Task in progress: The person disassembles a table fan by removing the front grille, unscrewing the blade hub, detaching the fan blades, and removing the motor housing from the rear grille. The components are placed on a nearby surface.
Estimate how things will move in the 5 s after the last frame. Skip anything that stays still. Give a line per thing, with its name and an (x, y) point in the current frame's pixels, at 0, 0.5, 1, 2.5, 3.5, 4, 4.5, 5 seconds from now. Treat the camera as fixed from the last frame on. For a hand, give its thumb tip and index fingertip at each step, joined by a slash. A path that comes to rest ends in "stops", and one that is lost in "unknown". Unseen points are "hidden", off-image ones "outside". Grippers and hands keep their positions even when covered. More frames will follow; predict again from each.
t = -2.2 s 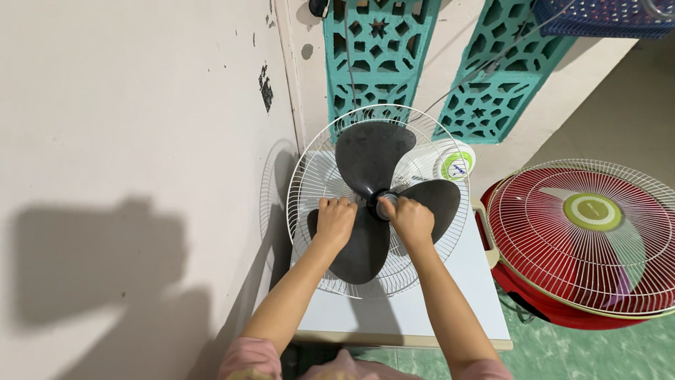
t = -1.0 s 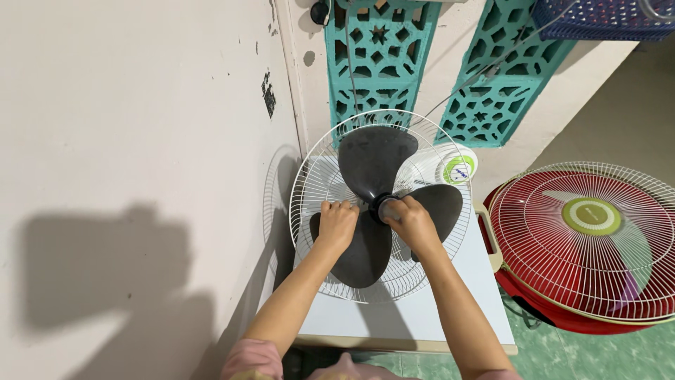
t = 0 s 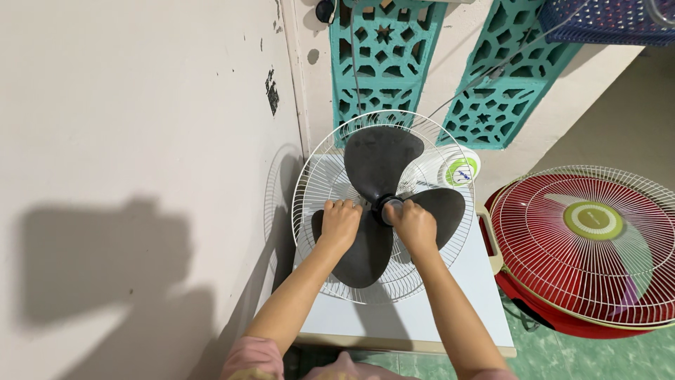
translucent gray blade cap: (392, 211) (391, 212) (390, 210) (426, 230) hidden hidden hidden hidden
left hand: (353, 215)/(355, 214) (351, 217)/(354, 215) (352, 216)/(354, 215) (361, 221)/(358, 216) (369, 203)/(363, 208) stops
right hand: (388, 206)/(405, 214) (395, 224)/(388, 208) (385, 202)/(405, 217) (432, 231)/(427, 226) (419, 213)/(420, 193) (393, 211)/(396, 197) (399, 211)/(398, 196) (400, 210)/(399, 196)

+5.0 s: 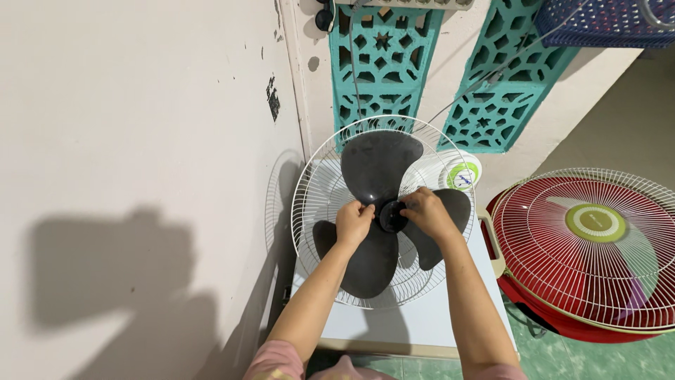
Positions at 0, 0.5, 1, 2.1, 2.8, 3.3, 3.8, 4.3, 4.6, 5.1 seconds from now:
black three-blade fan propeller: (392, 215) (393, 215) (395, 215) (509, 242) (542, 238) (559, 222) (575, 202) (581, 191) (575, 192) (540, 188)
translucent gray blade cap: hidden hidden hidden (540, 245) (542, 236) (560, 220) (576, 200) (580, 189) (573, 189) (538, 185)
wire front grille with green trim: (593, 241) (593, 241) (593, 241) (593, 241) (593, 241) (574, 242) (577, 241) outside outside outside
left hand: (372, 205)/(367, 216) (373, 204)/(368, 216) (374, 204)/(369, 216) (474, 230)/(474, 234) (506, 228)/(503, 232) (517, 218)/(513, 218) (528, 202)/(522, 201) (526, 194)/(521, 194) (517, 195)/(513, 195) (481, 194)/(478, 195)
right hand: (403, 212)/(402, 199) (405, 211)/(404, 198) (406, 211)/(405, 199) (527, 248)/(529, 229) (577, 247)/(592, 223) outside outside/(670, 275) outside outside outside

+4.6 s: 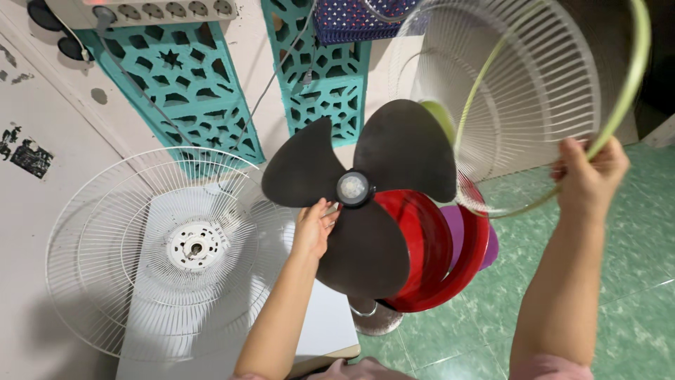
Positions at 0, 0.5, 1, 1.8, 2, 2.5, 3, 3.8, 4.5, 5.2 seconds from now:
black three-blade fan propeller: (354, 190) (319, 193) (343, 186) (378, 221) (376, 224) (368, 235) (368, 236) (365, 242) stops
translucent gray blade cap: (352, 188) (316, 191) (342, 184) (378, 219) (376, 222) (367, 233) (368, 234) (367, 239) stops
wire front grille with green trim: (501, 111) (452, 127) (431, 199) (388, 226) (371, 238) (362, 241) (365, 242) (370, 247) stops
left hand: (321, 201)/(324, 200) (284, 208)/(288, 209) (311, 196)/(316, 199) (361, 224)/(361, 224) (361, 222)/(365, 228) (359, 227)/(359, 231) (366, 226)/(345, 227) (297, 238)/(293, 226) (112, 266)/(101, 251) (188, 282)/(156, 231)
right hand: (568, 139)/(578, 147) (472, 139)/(493, 141) (412, 253)/(413, 250) (402, 303)/(403, 299) (399, 310)/(399, 304) (391, 322)/(394, 313) (386, 323)/(386, 309) (326, 294)/(329, 274) (187, 256)/(211, 234) (191, 256)/(207, 238)

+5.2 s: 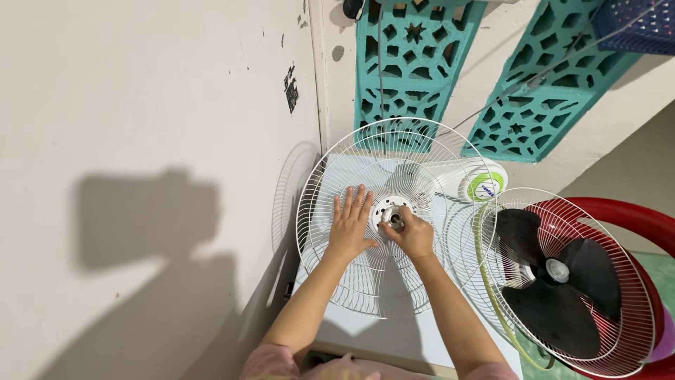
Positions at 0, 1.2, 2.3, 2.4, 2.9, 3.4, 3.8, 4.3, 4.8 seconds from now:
left hand: (378, 248)/(370, 192) (380, 233)/(393, 205) (381, 234)/(391, 206) (381, 234)/(391, 206) (382, 233)/(389, 206) (381, 234)/(389, 205) (382, 233)/(385, 214) (382, 232)/(389, 210) (384, 229)/(394, 207)
right hand: (382, 223)/(399, 212) (386, 227)/(403, 211) (388, 230)/(403, 209) (393, 233)/(397, 208) (398, 228)/(411, 209) (400, 229)/(410, 211) (396, 230)/(410, 213) (393, 231)/(410, 211) (388, 229)/(405, 210)

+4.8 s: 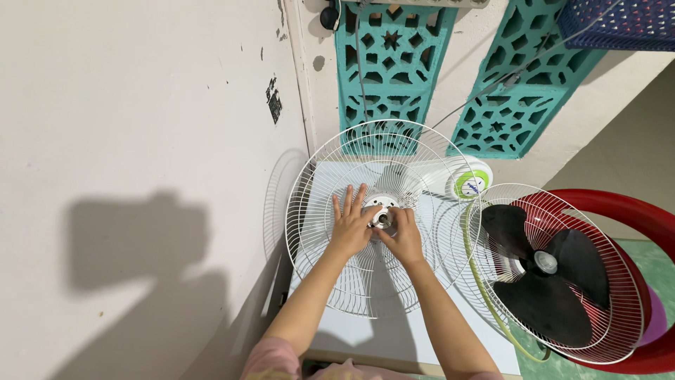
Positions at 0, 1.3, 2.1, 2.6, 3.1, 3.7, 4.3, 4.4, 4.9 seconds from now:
white plastic grille lock nut: (383, 218) (374, 228) (374, 232) stops
left hand: (372, 231)/(380, 208) (369, 240)/(376, 219) (377, 246)/(372, 221) (366, 245)/(375, 225) (377, 248)/(369, 218) (381, 249)/(369, 224) (362, 246)/(363, 231) (370, 249)/(365, 229) (362, 247)/(376, 228)
right hand: (375, 231)/(391, 211) (373, 243)/(380, 218) (383, 247)/(380, 222) (386, 248)/(385, 222) (387, 245)/(388, 221) (389, 242)/(385, 217) (392, 243)/(388, 222) (390, 237)/(385, 216) (392, 255)/(395, 235)

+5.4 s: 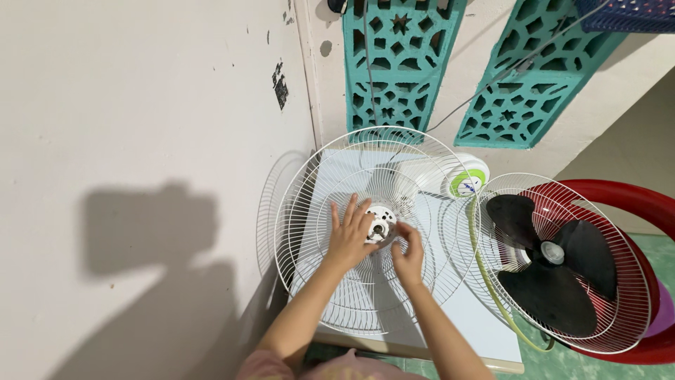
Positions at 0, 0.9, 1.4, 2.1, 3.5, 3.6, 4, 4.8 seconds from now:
left hand: (375, 246)/(369, 218) (369, 242)/(382, 212) (375, 242)/(376, 220) (374, 242)/(382, 219) (380, 242)/(381, 216) (386, 242)/(376, 215) (380, 240)/(387, 215) (389, 239)/(377, 215)
right hand: (392, 242)/(398, 222) (374, 242)/(393, 225) (384, 242)/(392, 221) (399, 251)/(408, 230) (389, 254)/(404, 230) stops

